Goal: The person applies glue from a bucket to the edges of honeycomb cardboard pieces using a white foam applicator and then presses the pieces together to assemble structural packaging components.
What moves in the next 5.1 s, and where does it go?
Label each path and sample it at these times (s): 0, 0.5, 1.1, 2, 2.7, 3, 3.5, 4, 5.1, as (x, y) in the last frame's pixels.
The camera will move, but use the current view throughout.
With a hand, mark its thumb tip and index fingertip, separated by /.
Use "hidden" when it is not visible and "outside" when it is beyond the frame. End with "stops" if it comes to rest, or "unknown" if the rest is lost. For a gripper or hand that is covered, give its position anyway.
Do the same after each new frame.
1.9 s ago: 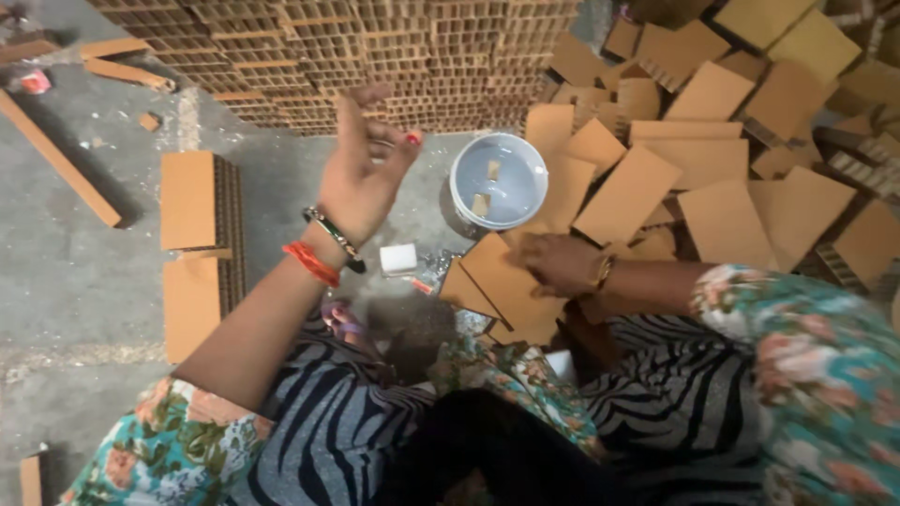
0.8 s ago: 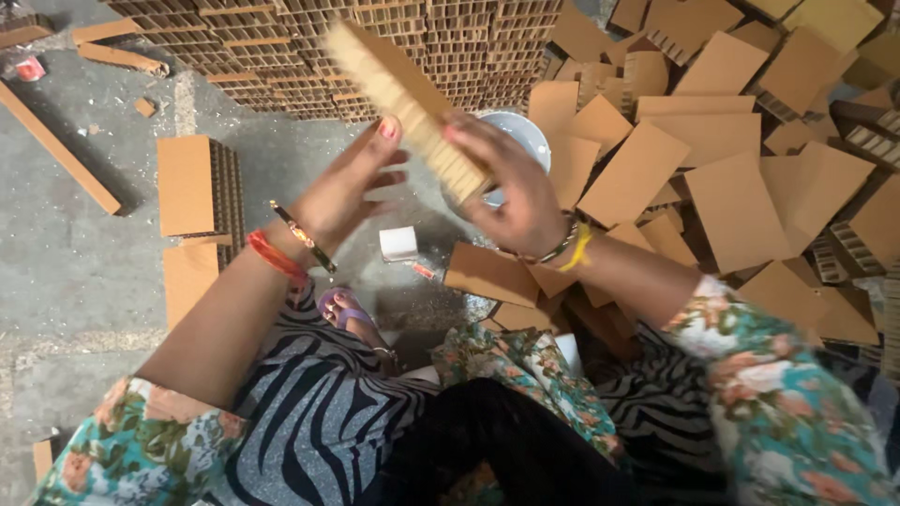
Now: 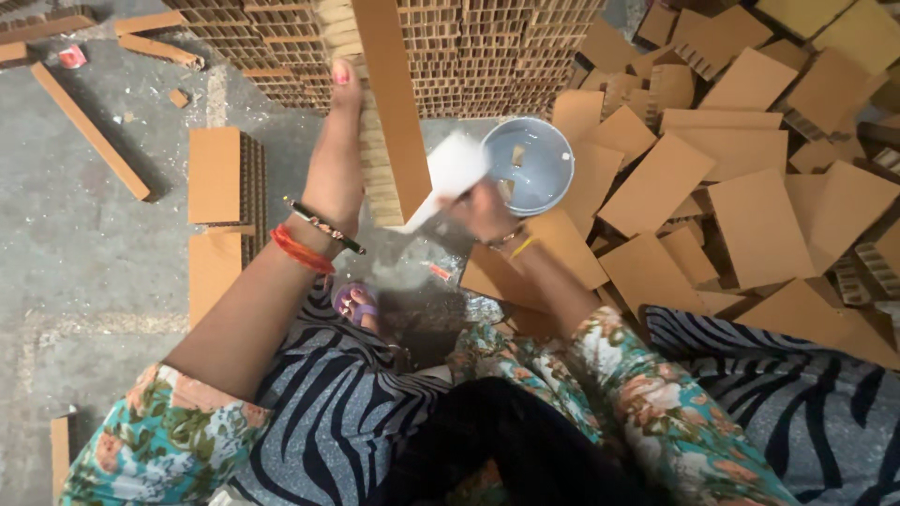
white foam applicator: (450, 176) (554, 169) (556, 132) (590, 110) (554, 193) (531, 267) (533, 280) (599, 182) (597, 172)
honeycomb cardboard piece: (382, 110) (387, 108) (401, 112) (416, 128) (425, 129) (417, 137) (410, 137) (446, 202) (378, 103)
left hand: (338, 67)/(386, 71) (344, 73)/(389, 69) (377, 89)/(384, 67) (385, 96)/(425, 95) (396, 108)/(447, 130) (387, 96)/(436, 118) (372, 89)/(430, 115) (438, 136)/(476, 164) (338, 64)/(384, 76)
right hand: (441, 203)/(447, 178) (557, 193)/(556, 158) (547, 167)/(558, 138) (545, 151)/(561, 110) (482, 199)/(487, 168) (483, 289)/(461, 228) (492, 290)/(468, 244) (503, 170)/(530, 138) (520, 198)/(518, 162)

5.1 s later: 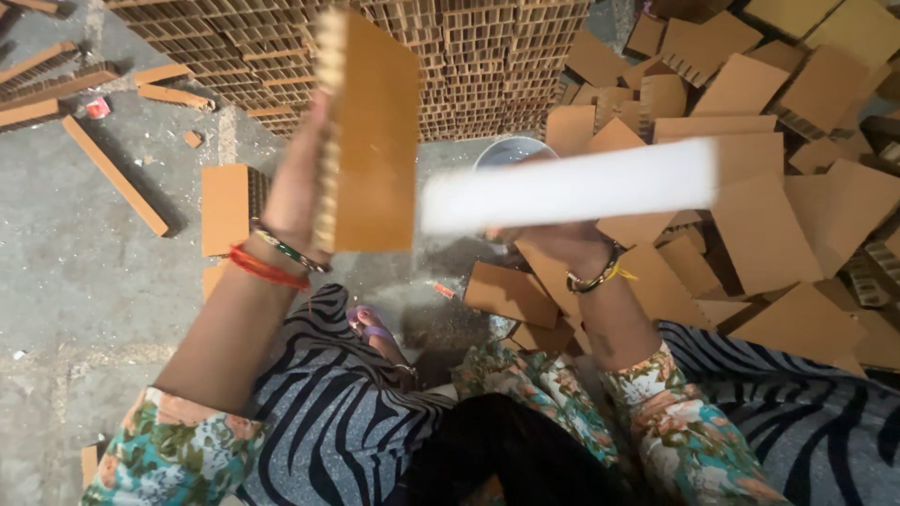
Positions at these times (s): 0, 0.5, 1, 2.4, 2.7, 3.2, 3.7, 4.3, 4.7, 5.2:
white foam applicator: (568, 187) (550, 189) (516, 163) (417, 257) stops
honeycomb cardboard piece: (368, 134) (410, 175) (354, 127) (374, 142) (369, 146) (400, 148) (449, 184) (448, 189) (432, 196) (354, 139)
honeycomb cardboard piece: (510, 294) (510, 294) (510, 294) (478, 297) (482, 298) (472, 179) (472, 188) (460, 195) (440, 200) (339, 90)
left hand: (330, 102)/(374, 109) (377, 128)/(420, 141) (312, 90)/(371, 100) (341, 109)/(393, 124) (334, 111)/(380, 118) (403, 156)/(375, 78) (463, 212)/(436, 110) (466, 219)/(437, 112) (442, 196)/(425, 124) (289, 101)/(374, 74)
right hand: (507, 215)/(504, 181) (472, 220)/(489, 176) (507, 195)/(512, 173) (462, 298)/(458, 251) (485, 309)/(461, 278) (482, 208)/(523, 91) (472, 228)/(518, 94) (474, 230)/(521, 99) (462, 230)/(494, 116) (404, 211)/(421, 166)

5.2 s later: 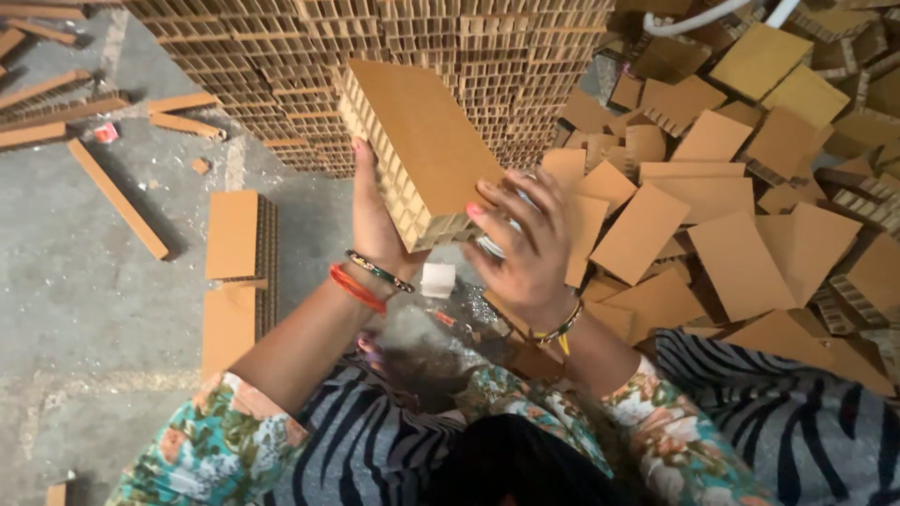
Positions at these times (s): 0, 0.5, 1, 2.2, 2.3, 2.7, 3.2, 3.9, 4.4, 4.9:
white foam applicator: (437, 280) (437, 280) (437, 280) (437, 280) (437, 280) (437, 280) (440, 283) (555, 220) (553, 195) (552, 204)
honeycomb cardboard piece: (401, 176) outside outside hidden hidden hidden hidden hidden hidden hidden
honeycomb cardboard piece: (429, 141) outside outside hidden hidden hidden hidden hidden hidden hidden
honeycomb cardboard piece: (586, 232) (586, 232) (586, 232) (586, 232) (580, 245) (530, 253) (436, 150) (508, 156) (526, 153) (485, 163)
left hand: (349, 141)/(421, 120) (395, 124)/(419, 113) (422, 136)/(422, 112) (427, 185)/(414, 158) (431, 200)/(426, 173) (476, 270)/(469, 179) (469, 202)/(394, 86) (494, 250)/(462, 146) (495, 243)/(470, 141) (473, 198)/(450, 131)
right hand: (449, 243)/(474, 204) outside (413, 9)/outside (557, 297)/(539, 296) (547, 296)/(535, 295) (546, 283)/(498, 203) (436, 323)/(411, 257) (561, 243)/(566, 217) (555, 225)/(562, 190) (562, 227)/(574, 194)

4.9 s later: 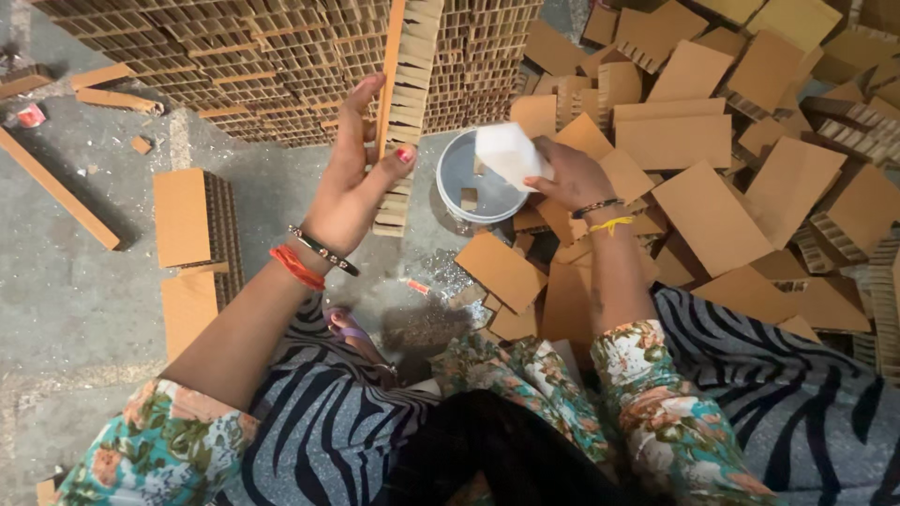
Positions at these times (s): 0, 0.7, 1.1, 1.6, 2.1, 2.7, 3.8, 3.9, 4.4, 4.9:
white foam applicator: (512, 156) (509, 158) (543, 156) (499, 257) (516, 235) (575, 138) (500, 218) (502, 184) (516, 164) (423, 261)
honeycomb cardboard piece: (405, 112) (379, 113) (409, 156) (383, 143) (414, 155) (402, 143) (377, 138) (367, 124) (372, 131) (374, 142)
left hand: (408, 155)/(377, 80) (358, 125)/(401, 136) (387, 150)/(433, 164) (347, 134)/(395, 149) (382, 152)/(428, 170) (362, 135)/(409, 148) (334, 123)/(384, 140) (324, 113)/(375, 136) (361, 125)/(387, 112) (370, 137)/(390, 119)
right hand: (524, 181)/(535, 143) (442, 176)/(460, 146) (460, 171)/(480, 138) (470, 302)/(436, 255) (444, 249)/(444, 207) (483, 155)/(500, 132) (454, 249)/(433, 206) (467, 230)/(458, 177) (514, 201)/(527, 177) (438, 293)/(432, 267)

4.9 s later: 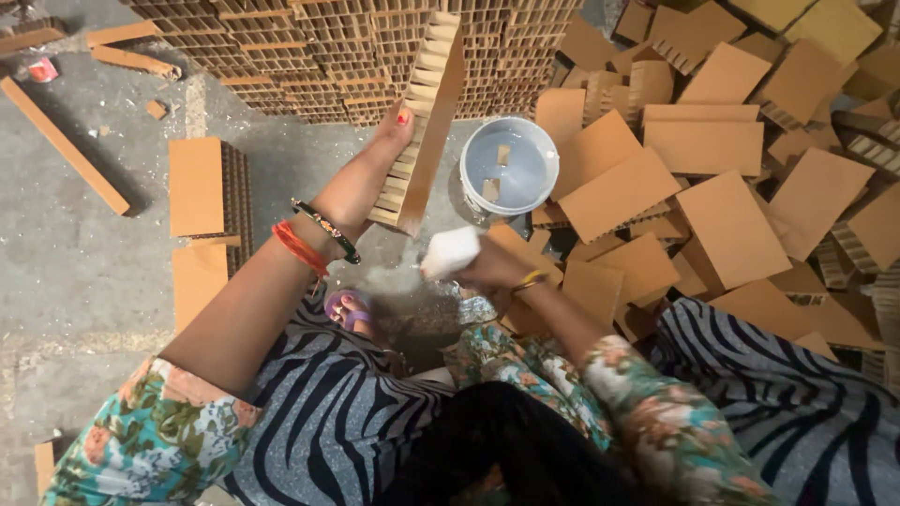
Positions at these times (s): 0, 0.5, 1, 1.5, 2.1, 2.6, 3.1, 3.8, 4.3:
white foam applicator: (450, 253) (432, 250) stops
honeycomb cardboard piece: (420, 124) (400, 109) (449, 130) (480, 156) (486, 162) (482, 163) (468, 168) stops
honeycomb cardboard piece: (525, 256) (516, 264) (559, 141) (562, 156) (549, 163) (535, 161) (516, 168) stops
left hand: (404, 117)/(422, 99) (386, 105)/(401, 87) (460, 177)/(434, 102) (493, 210)/(458, 103) (498, 226)/(458, 101) (498, 223)/(453, 108) (480, 217)/(445, 119) (485, 220)/(461, 119) (485, 208)/(448, 119)
right hand: (451, 283)/(446, 256) (489, 263)/(492, 242) (550, 172)/(579, 64) (529, 189)/(553, 82) (525, 195)/(549, 86) (529, 193)/(542, 92) (512, 191)/(528, 97) stops

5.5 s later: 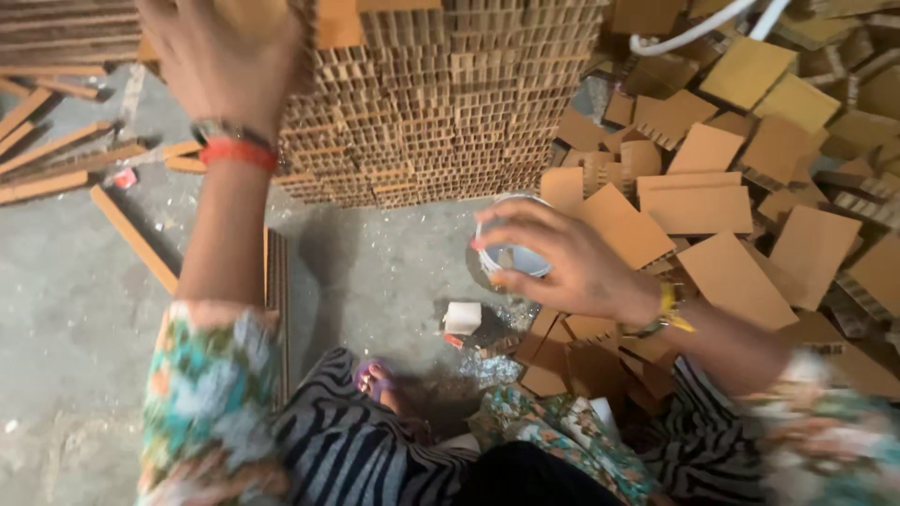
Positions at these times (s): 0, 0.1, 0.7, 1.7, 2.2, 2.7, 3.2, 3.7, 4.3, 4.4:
white foam applicator: (463, 318) (463, 318) (463, 318) (463, 318) (463, 318) (465, 303) (546, 187) (542, 247) (552, 211) (546, 220)
honeycomb cardboard piece: (260, 59) (266, 44) outside hidden hidden hidden hidden hidden hidden hidden
honeycomb cardboard piece: (256, 25) (264, 11) outside hidden hidden hidden hidden hidden hidden hidden
honeycomb cardboard piece: (636, 242) (636, 242) (636, 242) (627, 266) (505, 202) (397, 175) (396, 197) (429, 215) (451, 213) (450, 217)
right hand: (498, 285)/(483, 249) (565, 315)/(544, 284) (664, 366)/(647, 327) (664, 281)/(601, 251) (510, 242)/(504, 175) (464, 324)/(455, 279) (537, 217)/(543, 199) (545, 268)/(539, 236) (551, 238)/(566, 200) (552, 246)/(563, 203)

